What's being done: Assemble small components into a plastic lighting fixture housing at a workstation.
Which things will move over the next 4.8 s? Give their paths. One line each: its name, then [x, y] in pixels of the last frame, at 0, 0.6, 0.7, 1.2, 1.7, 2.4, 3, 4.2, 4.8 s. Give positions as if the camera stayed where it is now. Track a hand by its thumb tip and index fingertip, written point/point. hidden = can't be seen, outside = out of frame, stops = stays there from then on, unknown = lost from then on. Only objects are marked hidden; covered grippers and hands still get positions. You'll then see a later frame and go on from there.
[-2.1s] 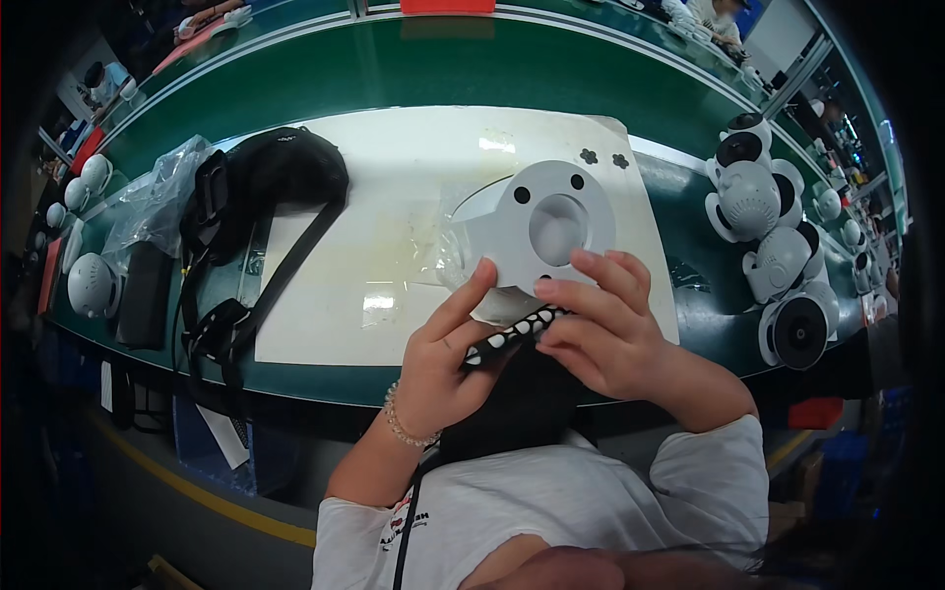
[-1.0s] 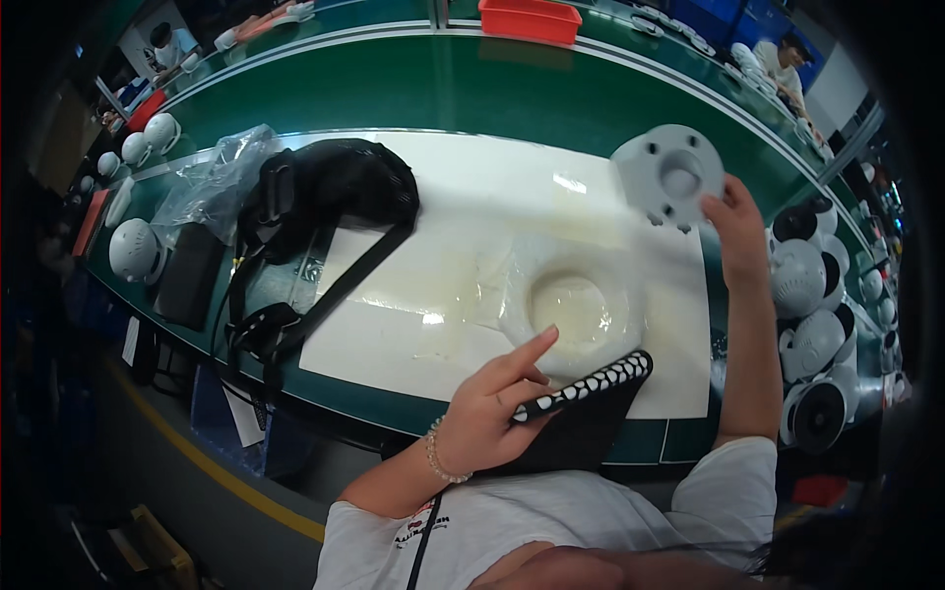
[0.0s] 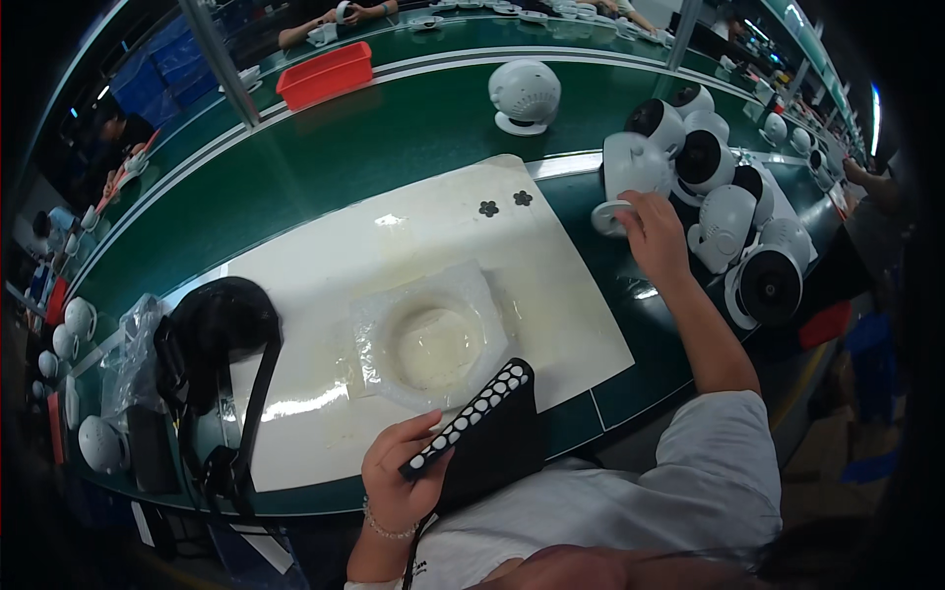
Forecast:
black sheet of adhesive pads: [487, 435] [485, 434] [484, 431] [472, 454] [461, 454] [490, 447] [483, 419] [483, 442] [483, 434]
white round lamp housing: [632, 174] [429, 321] [427, 323] [428, 325] [428, 325] [428, 325] [431, 327] [412, 340] [418, 333]
left hand: [451, 448]/[430, 439] [445, 441]/[428, 428] [445, 442]/[429, 429] [448, 444]/[437, 439] [449, 443]/[436, 437] [453, 459]/[443, 446] [449, 420]/[428, 411] [456, 425]/[439, 415] [457, 422]/[444, 400]
right hand: [618, 217]/[626, 200] [490, 282]/[482, 304] [497, 298]/[500, 276] [489, 425]/[480, 424] [494, 441]/[477, 446] [469, 481]/[444, 493] [470, 265]/[446, 194] [440, 371]/[444, 363] [456, 366]/[451, 358]

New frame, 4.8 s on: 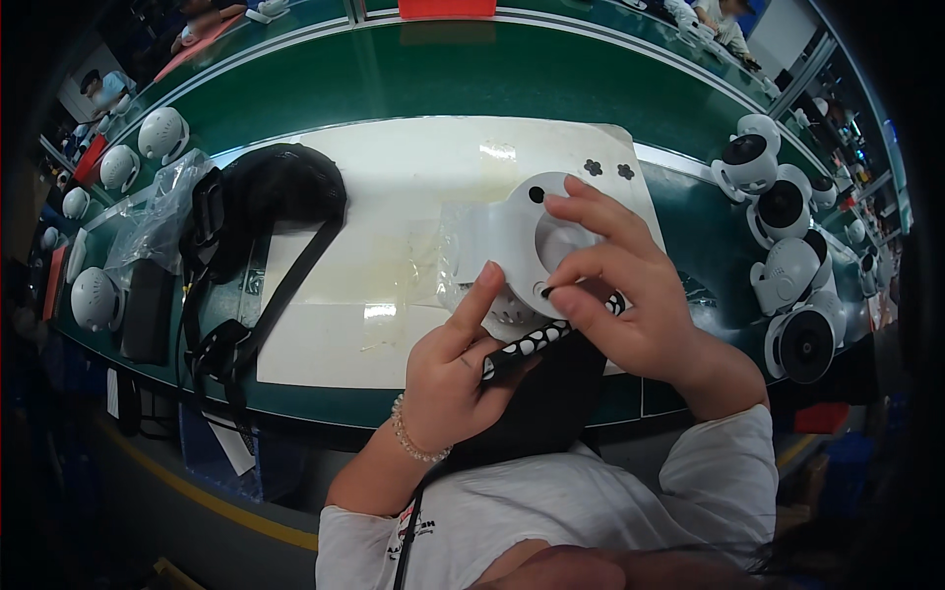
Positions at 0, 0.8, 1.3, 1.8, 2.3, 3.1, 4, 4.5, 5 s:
black sheet of adhesive pads: [549, 381] [529, 415] [550, 373] [549, 379] [543, 375] [546, 379] [530, 398] stops
white round lamp housing: [532, 251] [543, 253] [552, 247] [555, 249] [596, 85] [759, 128] stops
white round lamp housing: [746, 164] [746, 164] [746, 164] [746, 164] [746, 164] [745, 161] [535, 258] stops
left hand: [524, 361]/[522, 332] [509, 360]/[516, 340] [516, 355]/[517, 330] [514, 351]/[514, 335] [506, 381]/[492, 365] [498, 388]/[487, 362] [479, 382]/[461, 368] [484, 384]/[465, 378] [490, 384]/[469, 382]
right hand: [567, 295]/[565, 285] [537, 371]/[530, 363] [609, 289]/[607, 283] [616, 285]/[617, 255] [632, 119]/[626, 110] [710, 180]/[725, 174] [602, 374]/[625, 326] [608, 348]/[616, 335] [584, 353]/[601, 333]

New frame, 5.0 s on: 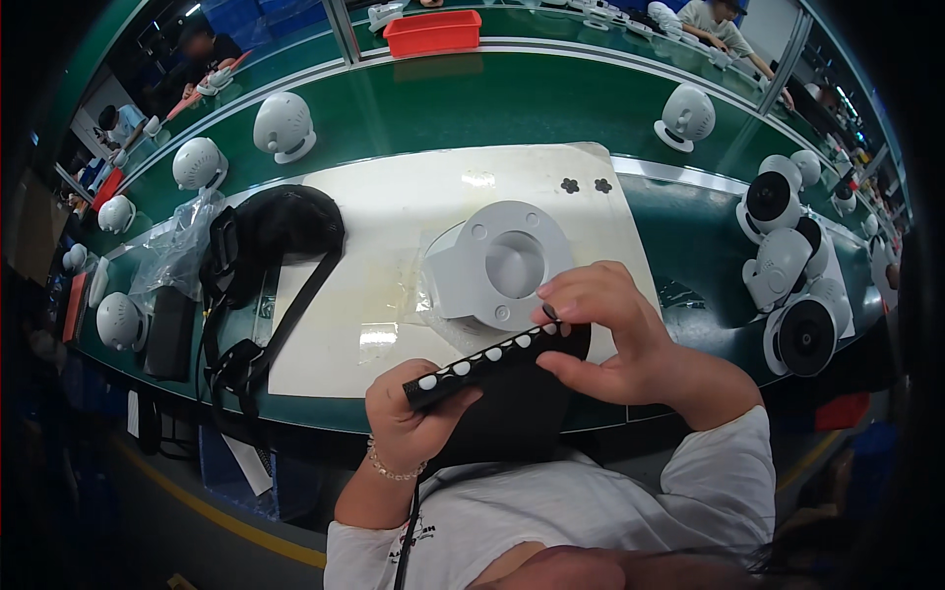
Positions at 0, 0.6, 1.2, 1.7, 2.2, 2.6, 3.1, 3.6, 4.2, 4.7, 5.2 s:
black sheet of adhesive pads: [509, 395] [506, 389] [507, 390] [504, 388] [495, 393] [497, 394] [494, 390] [491, 397] [479, 395] [473, 403] [469, 398]
white round lamp housing: [498, 268] [498, 268] [476, 274] [456, 280] [447, 284] [437, 285] [435, 285] [428, 281] [427, 277] [444, 274] [429, 273]
left hand: [473, 388]/[453, 386] [483, 385]/[460, 377] [481, 377]/[457, 363] [473, 379]/[452, 368] [470, 381]/[451, 366] [470, 379]/[451, 364] [467, 381]/[448, 366] [464, 384]/[450, 364] [460, 379]/[447, 360] [459, 378]/[445, 362] [451, 378]/[435, 366]
right hand: [551, 352]/[555, 328] [551, 332]/[553, 312] [544, 271]/[505, 239] [478, 252]/[465, 172] [483, 274]/[462, 215] [471, 249]/[436, 216] [475, 243]/[466, 157] [473, 256]/[459, 182] [487, 329]/[489, 321] [494, 361]/[481, 343] [490, 354]/[492, 338]

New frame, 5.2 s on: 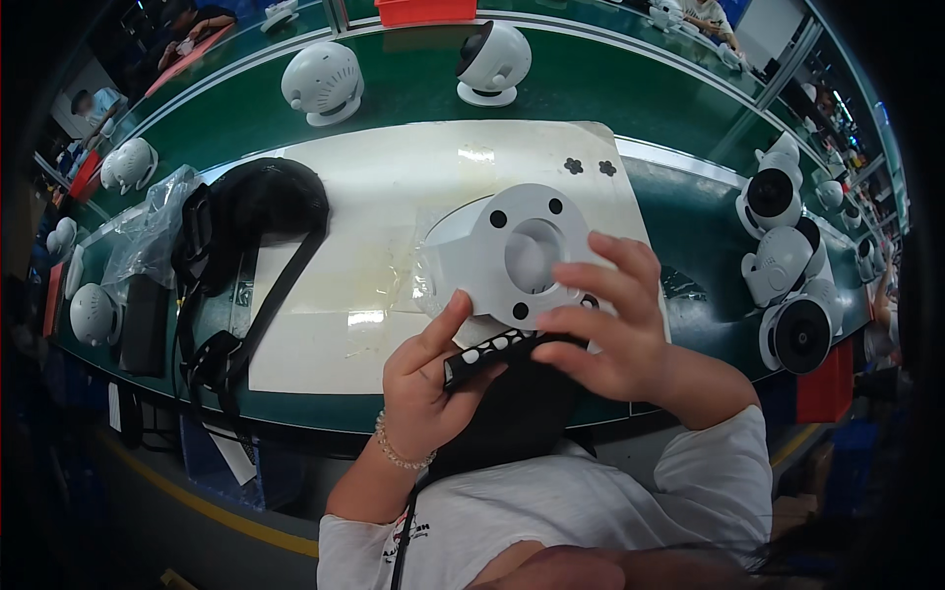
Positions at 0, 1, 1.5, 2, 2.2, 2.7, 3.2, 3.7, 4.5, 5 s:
black sheet of adhesive pads: [514, 386] [509, 379] [505, 380] [490, 375] [490, 376] [481, 382] [457, 394] [453, 389] [474, 377] [482, 373]
white round lamp housing: [511, 257] [495, 255] [599, 89] [758, 130] stops
white round lamp housing: [493, 62] [493, 62] [493, 62] [560, 50] [574, 36] [457, 262] stops
left hand: [490, 366]/[477, 353] [471, 364]/[462, 352] [466, 387]/[446, 371] [451, 390]/[431, 376] [451, 385]/[438, 366] [437, 381]/[428, 367] [414, 379]/[378, 344] [413, 373]/[397, 369] [433, 373]/[417, 367] [445, 364]/[423, 351]
right hand: [548, 342]/[555, 326] [577, 304]/[585, 253] [624, 134]/[622, 113] [536, 100]/[548, 81] [543, 82]/[553, 64] [492, 189]/[493, 186] [511, 359]/[513, 310] [522, 338]/[516, 329] [544, 222]/[557, 128] [525, 198]/[536, 95]

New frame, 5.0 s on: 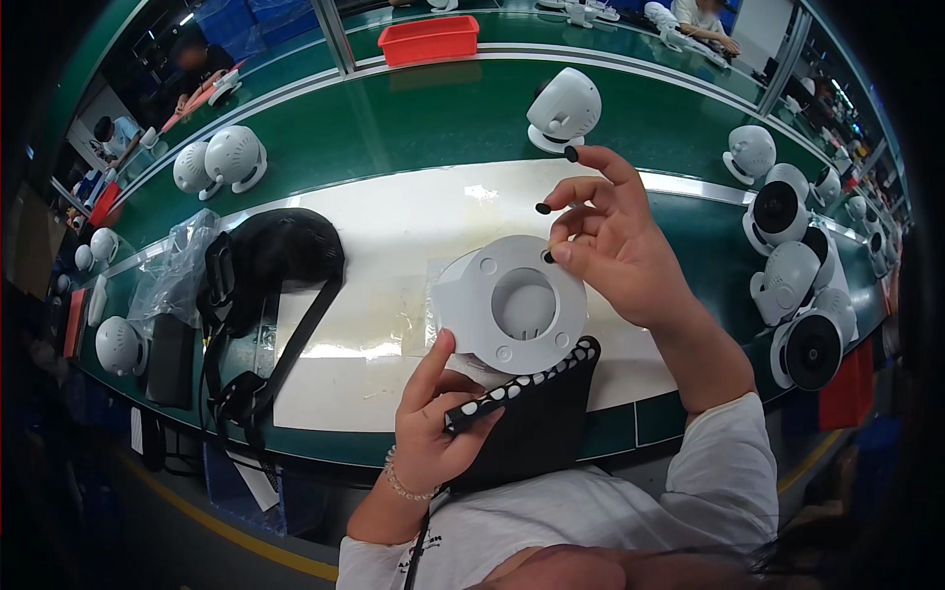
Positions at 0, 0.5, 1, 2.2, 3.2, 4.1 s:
white round lamp housing: [509, 307] [501, 308] [501, 314] [517, 306] [522, 308] [595, 101]
left hand: [495, 408]/[476, 395] [487, 410]/[471, 399] [493, 407]/[479, 396] [499, 400]/[500, 383] [493, 398]/[494, 383] [480, 418]/[466, 406]
right hand: [566, 249]/[568, 154] [565, 276]/[539, 216] [508, 267]/[492, 197] [542, 390]/[537, 335] [587, 346]/[589, 325] [579, 146]/[578, 144]

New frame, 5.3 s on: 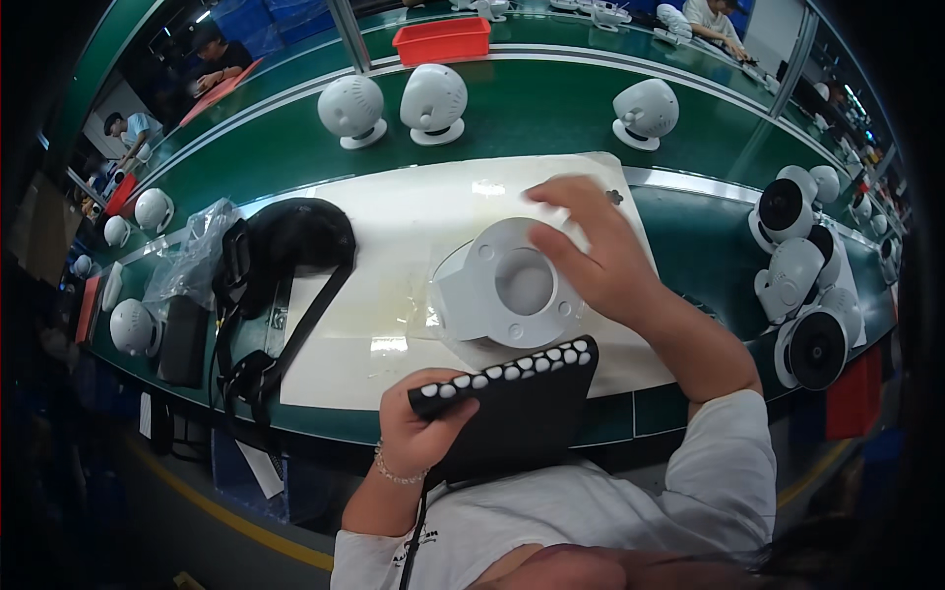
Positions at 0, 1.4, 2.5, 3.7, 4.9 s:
black sheet of adhesive pads: [517, 406] [495, 413] [507, 400] [497, 405] [499, 417]
white round lamp housing: [505, 289] [493, 290] [476, 289] [468, 296] [452, 300]
left hand: [472, 402]/[463, 381] [449, 395]/[441, 390] [462, 399]/[451, 381] [459, 399]/[438, 389] [457, 403]/[453, 384]
right hand: [538, 249]/[538, 206] [547, 368]/[525, 358] [526, 256]/[513, 174] [522, 256]/[505, 179] [492, 345]/[503, 341]

